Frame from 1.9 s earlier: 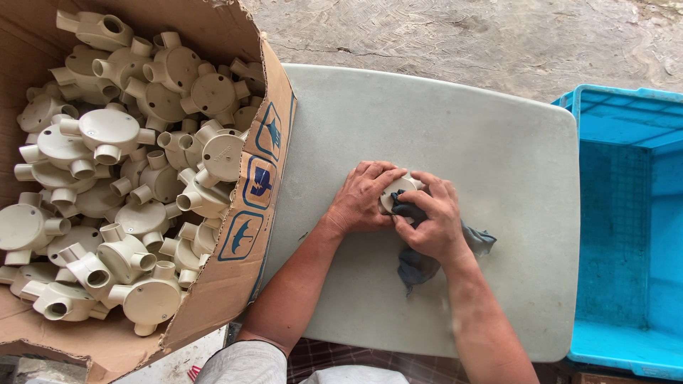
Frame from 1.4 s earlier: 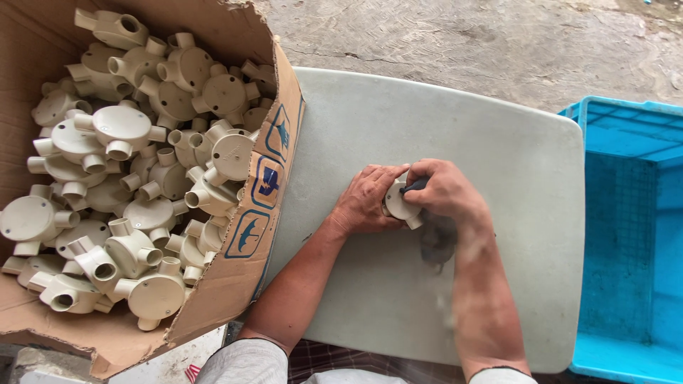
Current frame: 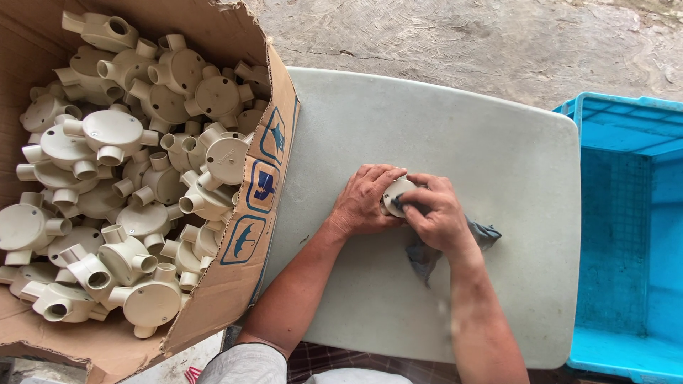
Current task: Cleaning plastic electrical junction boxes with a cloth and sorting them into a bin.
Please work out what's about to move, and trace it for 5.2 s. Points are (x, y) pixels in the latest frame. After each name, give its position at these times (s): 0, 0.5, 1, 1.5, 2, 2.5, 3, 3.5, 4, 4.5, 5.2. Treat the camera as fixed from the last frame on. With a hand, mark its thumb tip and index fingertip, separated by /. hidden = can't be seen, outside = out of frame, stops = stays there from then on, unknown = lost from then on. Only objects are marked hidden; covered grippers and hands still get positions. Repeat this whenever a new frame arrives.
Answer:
dark blue-grey cloth: (438, 240) (440, 238) (439, 231) (439, 224) (447, 223) (443, 227) (442, 225) (449, 218) stops
left hand: (399, 222)/(404, 173) (394, 221)/(403, 173) (407, 209)/(401, 176) (403, 183)/(393, 167) (392, 220)/(399, 171) (396, 236)/(400, 179) (391, 235)/(399, 181) stops
right hand: (406, 208)/(400, 201) (396, 217)/(392, 210) (428, 190)/(429, 184) (409, 190)/(411, 176) (396, 204)/(392, 190) (409, 194)/(406, 184) (412, 200)/(404, 194) (398, 213)/(390, 208) stops

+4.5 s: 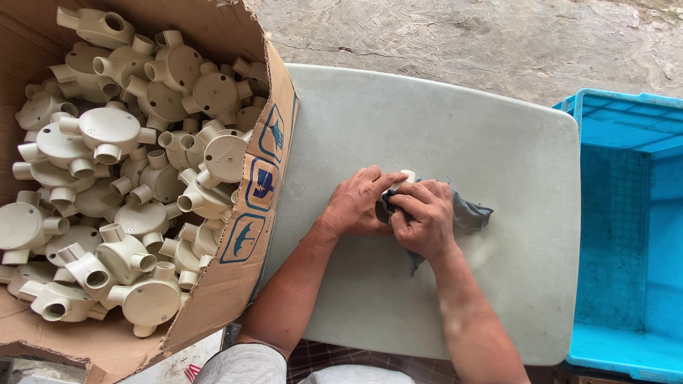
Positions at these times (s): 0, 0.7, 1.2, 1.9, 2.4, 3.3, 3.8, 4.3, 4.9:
left hand: (392, 230)/(404, 179) (392, 230)/(404, 178) (390, 230)/(402, 180) (399, 232)/(404, 177) (395, 227)/(400, 178) (393, 224)/(397, 165) (392, 227)/(401, 168) (391, 213)/(398, 172) (389, 211)/(398, 169)
right hand: (397, 210)/(391, 204) (398, 209)/(390, 202) (396, 210)/(389, 203) (397, 213)/(390, 208) (397, 209)/(389, 202) (417, 193)/(413, 184) (429, 190)/(424, 183) (405, 209)/(402, 209) (400, 214)/(399, 210)

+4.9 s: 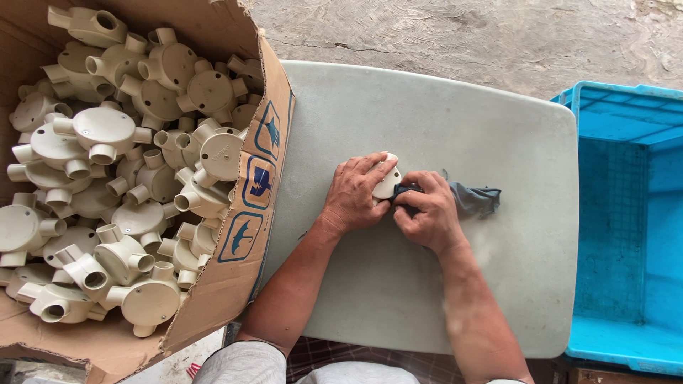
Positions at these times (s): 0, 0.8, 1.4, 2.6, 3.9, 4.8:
left hand: (387, 206)/(396, 163) (390, 207)/(399, 164) (388, 207)/(398, 164) (393, 211)/(392, 165) (394, 197)/(398, 177) (384, 188)/(399, 178)
right hand: (399, 208)/(397, 205) (406, 202)/(407, 192) (411, 196)/(410, 186) (408, 208)/(410, 204) (406, 200)/(405, 187) (407, 196)/(406, 185)

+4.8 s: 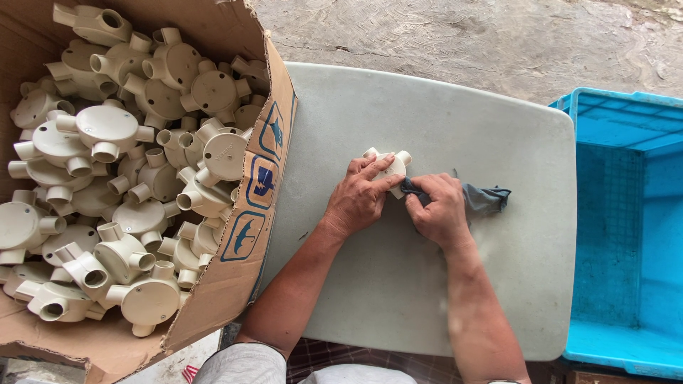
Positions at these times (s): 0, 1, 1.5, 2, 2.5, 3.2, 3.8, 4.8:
left hand: (385, 189)/(400, 179) (388, 189)/(400, 177) (387, 188)/(399, 176) (387, 193)/(402, 175) (385, 196)/(395, 172) (388, 202)/(397, 174) (388, 201)/(392, 172) (400, 205)/(399, 179)
right hand: (408, 197)/(407, 186) (393, 204)/(408, 185) (397, 200)/(411, 188) (399, 191)/(410, 187) (397, 197)/(404, 186) (407, 201)/(406, 189) (417, 195)/(420, 184) (402, 191)/(404, 188)

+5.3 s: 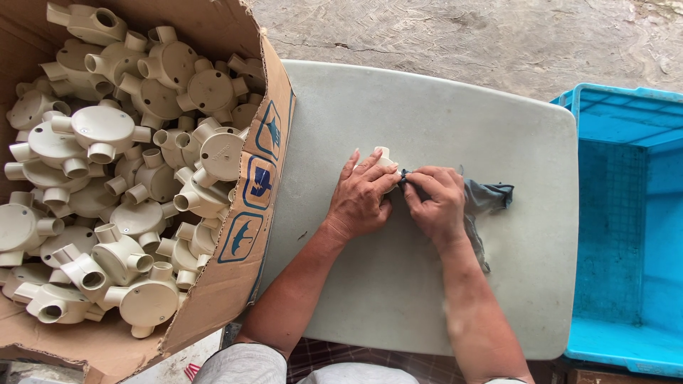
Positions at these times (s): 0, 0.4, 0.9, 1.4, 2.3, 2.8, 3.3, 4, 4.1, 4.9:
left hand: (388, 203)/(400, 180) (388, 199)/(395, 182) (383, 202)/(396, 176) (383, 201)/(396, 176) (385, 201)/(398, 173) (379, 205)/(397, 174) (374, 205)/(394, 171) (380, 202)/(395, 170) stops
right hand: (406, 184)/(407, 178) (416, 186)/(415, 178) (431, 186)/(425, 180) (399, 203)/(405, 184) (396, 206)/(399, 199) (395, 209)/(396, 204) (394, 203)/(402, 196) (407, 202)/(418, 205) (400, 202)/(406, 200) (401, 203)/(406, 203)

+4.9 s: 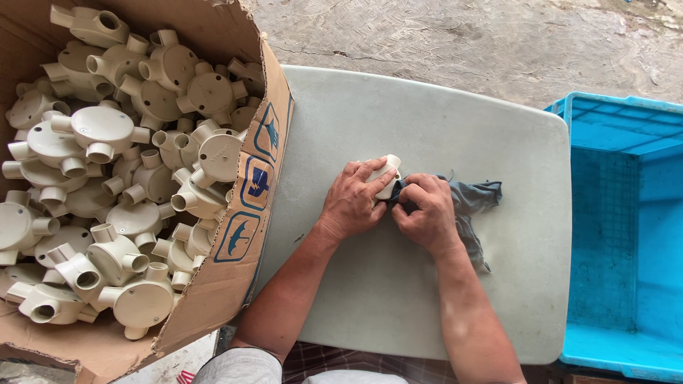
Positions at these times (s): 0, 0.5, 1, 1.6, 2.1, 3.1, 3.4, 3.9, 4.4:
left hand: (381, 205)/(394, 174) (384, 206)/(396, 175) (390, 215)/(397, 177) (397, 212)/(397, 182) (395, 214)/(394, 192) (390, 209)/(394, 181) (397, 218)/(396, 184) (393, 215)/(396, 186) (391, 215)/(395, 186)
right hand: (399, 204)/(403, 205) (402, 205)/(406, 204) (403, 194)/(407, 186) (406, 191)/(404, 176) (403, 193)/(401, 182) (405, 196)/(403, 186) (410, 205)/(407, 201) (410, 204)/(407, 201) (405, 199)/(404, 195)

